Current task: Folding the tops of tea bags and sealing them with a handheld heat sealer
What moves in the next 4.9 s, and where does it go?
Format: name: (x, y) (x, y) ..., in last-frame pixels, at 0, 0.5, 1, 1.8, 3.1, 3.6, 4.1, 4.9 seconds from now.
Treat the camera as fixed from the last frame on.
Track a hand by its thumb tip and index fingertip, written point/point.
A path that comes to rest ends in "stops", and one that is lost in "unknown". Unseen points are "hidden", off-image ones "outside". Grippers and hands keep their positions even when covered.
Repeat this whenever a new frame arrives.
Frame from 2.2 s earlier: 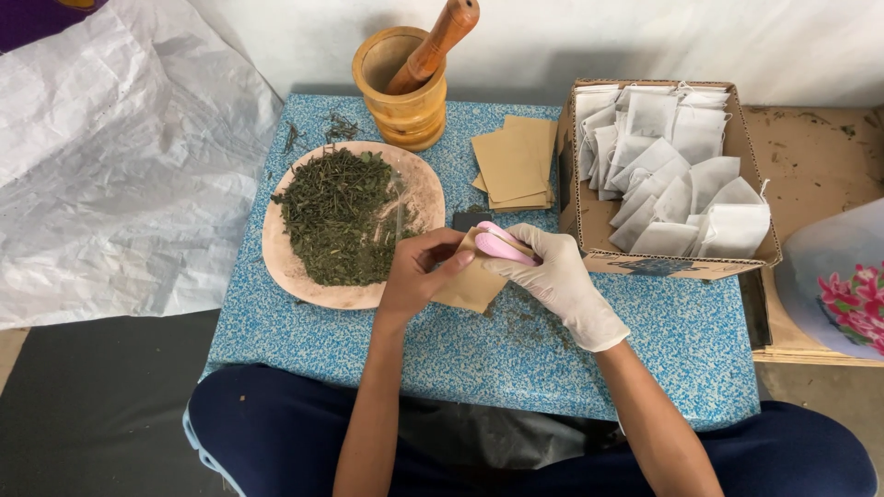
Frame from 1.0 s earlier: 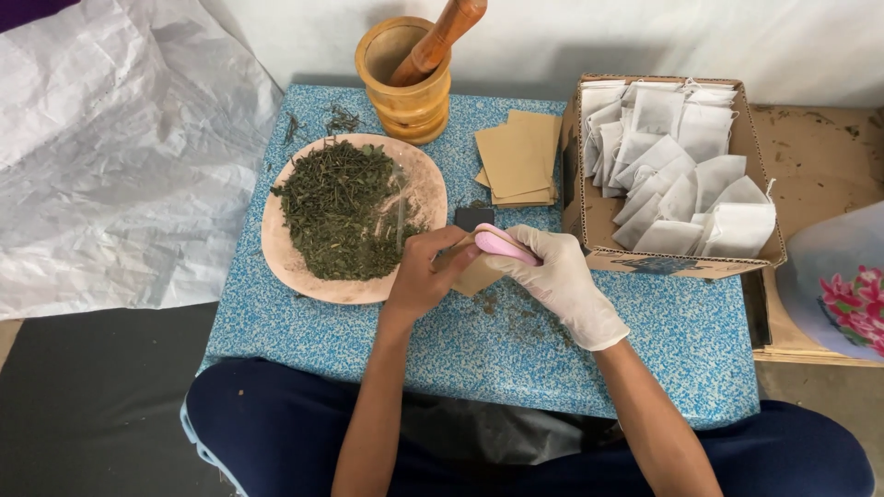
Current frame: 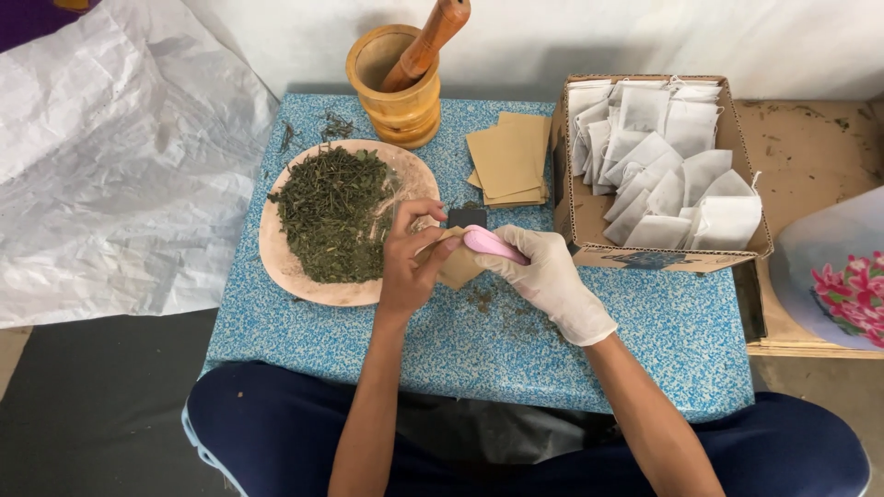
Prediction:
pink handheld heat sealer: (497, 247) (497, 246) (496, 249) (496, 247) (497, 268) (512, 272) stops
brown paper pouch: (459, 260) (452, 258) (443, 254) (427, 247) (437, 234) (456, 244) (578, 193) (635, 178)
left hand: (461, 233)/(457, 248) (452, 231)/(445, 249) (441, 229)/(437, 244) (418, 217)/(419, 234) (421, 218)/(421, 220) (439, 223)/(433, 213) (536, 194)/(537, 173) (611, 181)/(614, 160)
right hand: (472, 264)/(485, 250) (471, 265)/(484, 252) (470, 265)/(482, 252) (472, 266)/(482, 253) (464, 295)/(480, 216) (482, 250)/(477, 229) (639, 180)/(615, 166) (686, 187)/(651, 171)

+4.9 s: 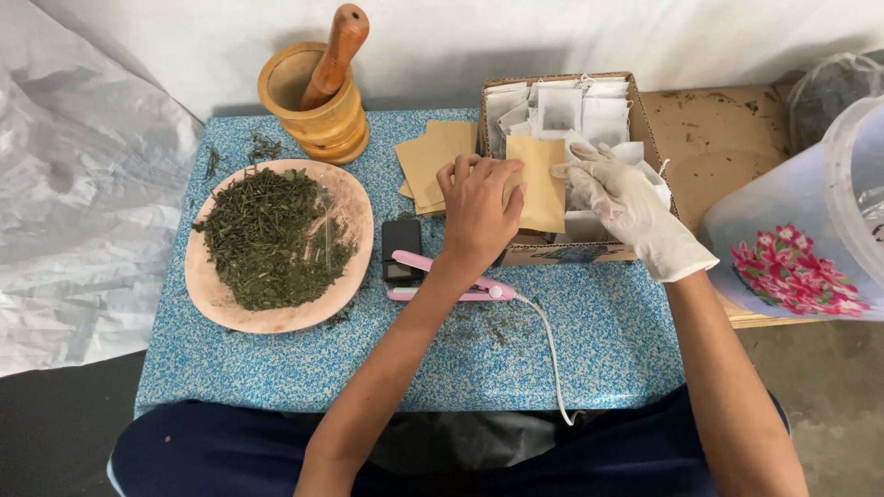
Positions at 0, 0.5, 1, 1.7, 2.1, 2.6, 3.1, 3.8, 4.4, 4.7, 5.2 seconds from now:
brown paper pouch: (535, 184) (536, 202) (537, 203) (528, 203) (526, 206) (525, 215) stops
white drawstring tea bag: (559, 112) (559, 112) (559, 112) (559, 112) (559, 112) (559, 112) (559, 112) (561, 106) (565, 107) (571, 109) (520, 155)
left hand: (521, 187)/(522, 166) (521, 211)/(529, 187) (526, 229)/(531, 215) (496, 176)/(527, 156) (521, 220)/(509, 218) (520, 194)/(521, 169) (539, 176)/(537, 166) (570, 124)/(556, 109) (575, 119)/(558, 105) (579, 131)/(562, 111) (506, 192)/(502, 156)
right hand: (579, 189)/(556, 175) (547, 198)/(544, 193) (563, 195)/(545, 186) (572, 179)/(553, 161) (554, 207)/(540, 191) (558, 188)/(546, 163) (615, 144)/(618, 114) (576, 137)/(567, 114) (584, 140)/(576, 117) (585, 150)/(581, 125) (528, 217)/(513, 170)

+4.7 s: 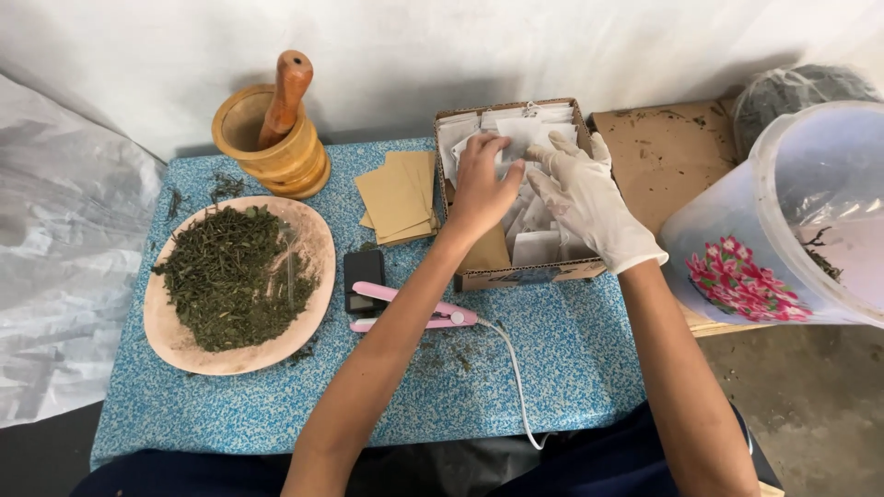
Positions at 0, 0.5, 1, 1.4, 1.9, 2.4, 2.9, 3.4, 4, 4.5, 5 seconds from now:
white drawstring tea bag: (519, 138) (455, 192) (340, 287) (359, 300) (367, 310) (358, 312) (347, 316) (351, 319) (356, 330) (359, 320) (368, 317)
left hand: (521, 161)/(507, 141) (446, 226)/(443, 191) (367, 286)/(361, 272) (369, 294)/(382, 292) (368, 290)/(372, 295) (357, 292)/(360, 298) (337, 288)/(348, 286) (348, 289)/(356, 289) (360, 290)/(372, 281) (356, 319)/(362, 289) (359, 297)/(361, 294)
right hand: (531, 178)/(526, 154) (469, 249)/(455, 203) (377, 311)/(376, 280) (383, 290)/(387, 285) (393, 287)/(389, 287) (382, 296)/(381, 305) (385, 291)/(382, 305) (375, 299)/(370, 299) (351, 325)/(349, 288) (375, 307)/(380, 310) (380, 304)/(384, 310)

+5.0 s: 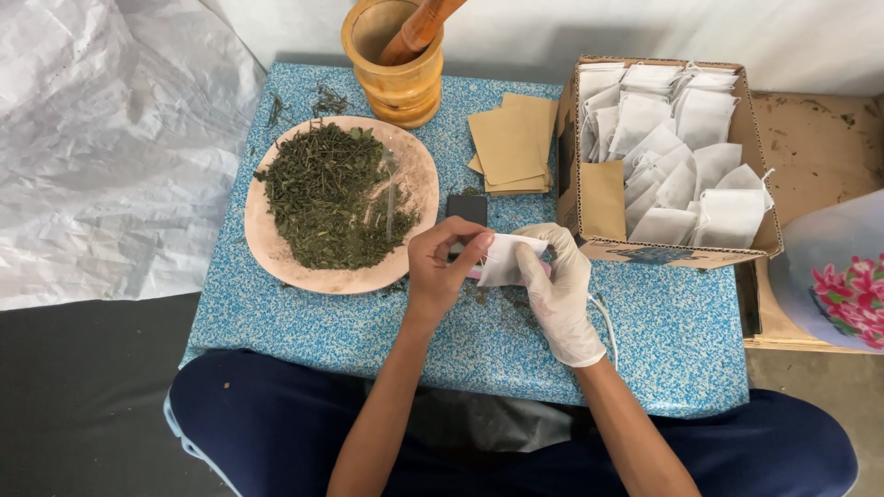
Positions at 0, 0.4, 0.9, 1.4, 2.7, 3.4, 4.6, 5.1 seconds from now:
pink handheld heat sealer: (486, 272) (486, 272) (486, 272) (486, 272) (496, 217) stops
white drawstring tea bag: (510, 260) (521, 257) (517, 257) (469, 233) (436, 208) (470, 231) stops
left hand: (492, 237)/(491, 234) (467, 223)/(474, 225) (498, 240)/(500, 235) (444, 219)/(456, 223) (409, 182)/(425, 188) (461, 194)/(472, 211) (460, 195)/(461, 197) (462, 198)/(466, 197)
right hand: (516, 248)/(519, 255) (527, 243)/(526, 248) (524, 242)/(524, 245) (514, 246)/(515, 221) (491, 225)/(500, 172) (475, 233)/(488, 198) (475, 237)/(491, 206) (478, 238)/(492, 204)

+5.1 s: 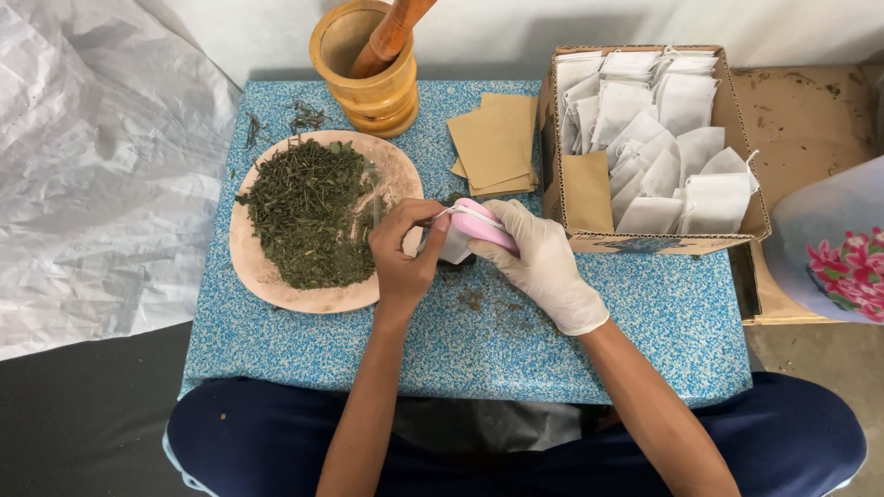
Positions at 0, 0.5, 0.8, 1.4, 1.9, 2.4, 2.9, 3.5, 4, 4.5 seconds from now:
left hand: (445, 211)/(449, 210) (449, 214)/(445, 211) (450, 216)/(446, 212) (447, 216)/(447, 213) (450, 217)/(448, 214) (461, 225)/(461, 211) (456, 220)/(463, 222) (455, 217)/(459, 226) stops

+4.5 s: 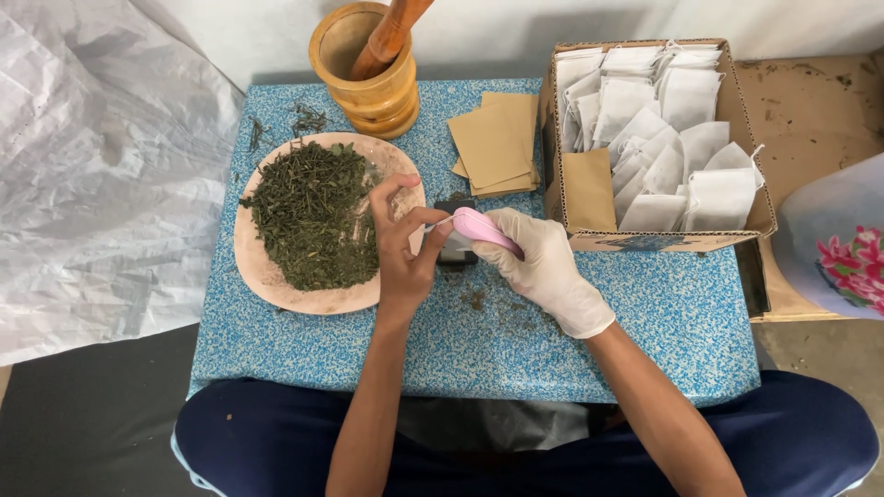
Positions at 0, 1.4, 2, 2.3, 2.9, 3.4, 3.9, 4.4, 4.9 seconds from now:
pink handheld heat sealer: (486, 231) (487, 233) (488, 233) (487, 233) (497, 227) (508, 225) (526, 218) (536, 212) (520, 224)
white drawstring tea bag: (452, 233) (453, 230) (450, 228) (441, 223) (378, 207) (444, 231) (457, 233) (449, 230) (452, 237)
left hand: (451, 216)/(450, 224) (443, 215)/(442, 223) (439, 212)/(439, 220) (428, 209)/(427, 218) (359, 202)/(364, 211) (423, 211)/(430, 221) (440, 218)/(445, 222) (431, 217)/(436, 225) (435, 221)/(437, 232)
right hand: (468, 244)/(475, 228) (472, 248)/(478, 230) (470, 248)/(477, 231) (470, 246)/(476, 229) (481, 242)/(485, 228) (473, 258)/(495, 222) (486, 212)/(533, 196) (498, 208)/(535, 200) (485, 222)/(525, 213)

